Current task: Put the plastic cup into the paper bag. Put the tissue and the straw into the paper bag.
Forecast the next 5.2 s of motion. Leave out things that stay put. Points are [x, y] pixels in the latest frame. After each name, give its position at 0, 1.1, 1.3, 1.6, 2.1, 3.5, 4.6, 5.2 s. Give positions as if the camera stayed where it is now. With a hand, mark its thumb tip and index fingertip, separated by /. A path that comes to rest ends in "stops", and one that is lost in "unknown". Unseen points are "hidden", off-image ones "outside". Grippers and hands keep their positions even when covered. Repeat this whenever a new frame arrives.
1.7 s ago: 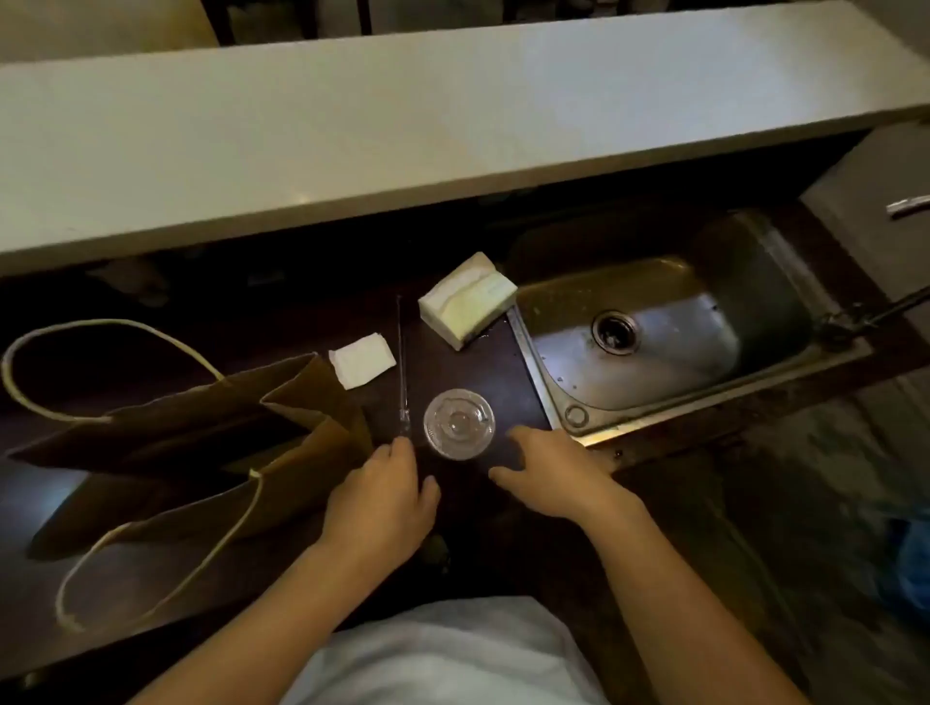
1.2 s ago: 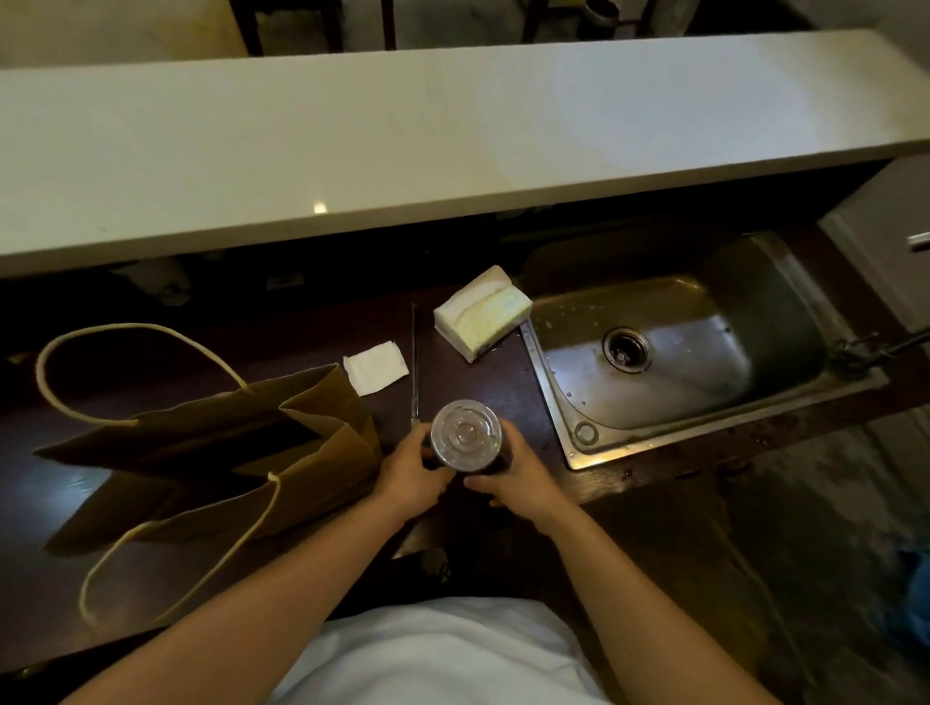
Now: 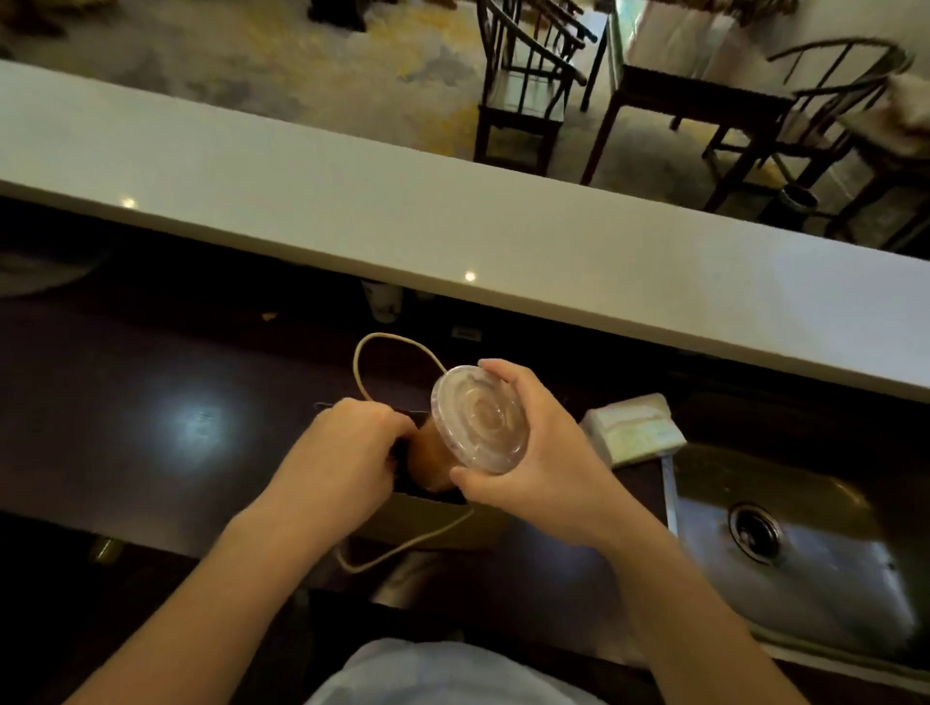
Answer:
lidded plastic cup: [469, 426] hidden hidden [451, 501] stops
brown paper bag with handles: [418, 491] [441, 462] [438, 470] [425, 469] [431, 460] stops
folded white tissue: [523, 433] [523, 433] [523, 433] [523, 433] [523, 433] [497, 361] [401, 494] hidden
thin wrapped straw: [560, 444] [560, 444] [560, 444] [560, 444] [560, 444] [624, 372] [446, 446] hidden
left hand: [392, 453]/[426, 446] [434, 520]/[400, 427] [436, 520]/[404, 429] [439, 522]/[426, 440] [532, 307]/[542, 326] [488, 373]/[499, 364] [370, 491]/[377, 489] [398, 467]/[393, 467]

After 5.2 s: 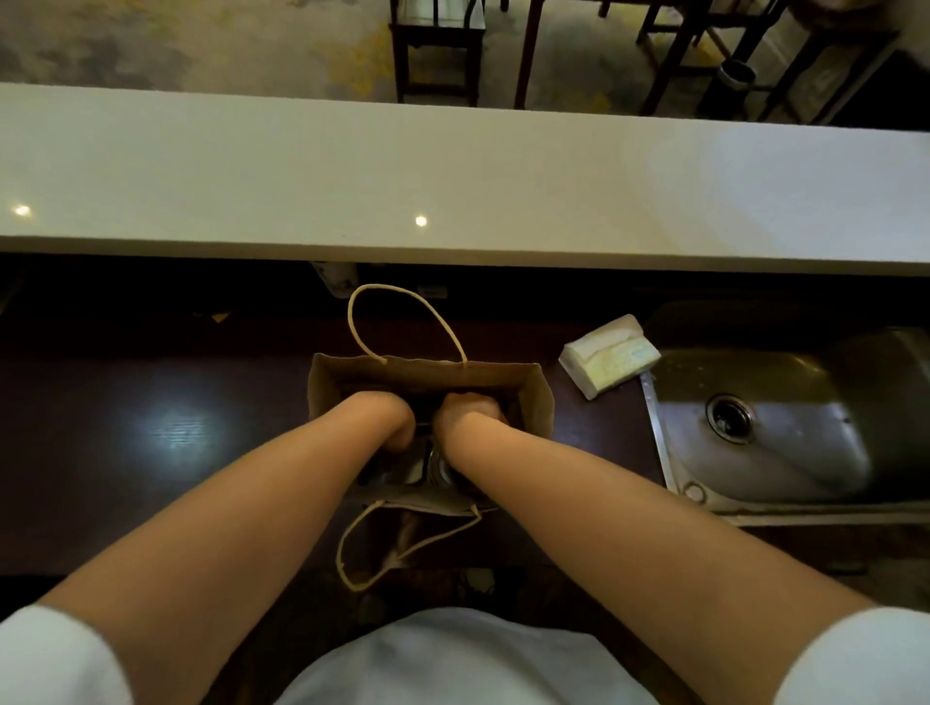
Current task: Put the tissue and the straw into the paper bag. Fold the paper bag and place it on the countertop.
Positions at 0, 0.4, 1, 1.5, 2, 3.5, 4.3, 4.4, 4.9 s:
brown paper bag with handles: [430, 433] [430, 433] [430, 433] [413, 438] [409, 466] [442, 289] [468, 163] [468, 162] [473, 170]
left hand: [394, 448]/[388, 447] [379, 446]/[385, 432] [210, 470]/[223, 440] [349, 464]/[360, 417] [306, 462]/[342, 468] [350, 235]/[365, 236] [404, 120]/[401, 99] [405, 125]/[399, 106] [468, 91]/[482, 93]
right hand: [458, 438]/[460, 425] [457, 464]/[450, 447] [580, 475]/[583, 442] [488, 492]/[477, 446] [518, 480]/[490, 472] [544, 222]/[527, 227] [536, 134]/[548, 105] [537, 129]/[550, 97] [476, 84]/[469, 101]

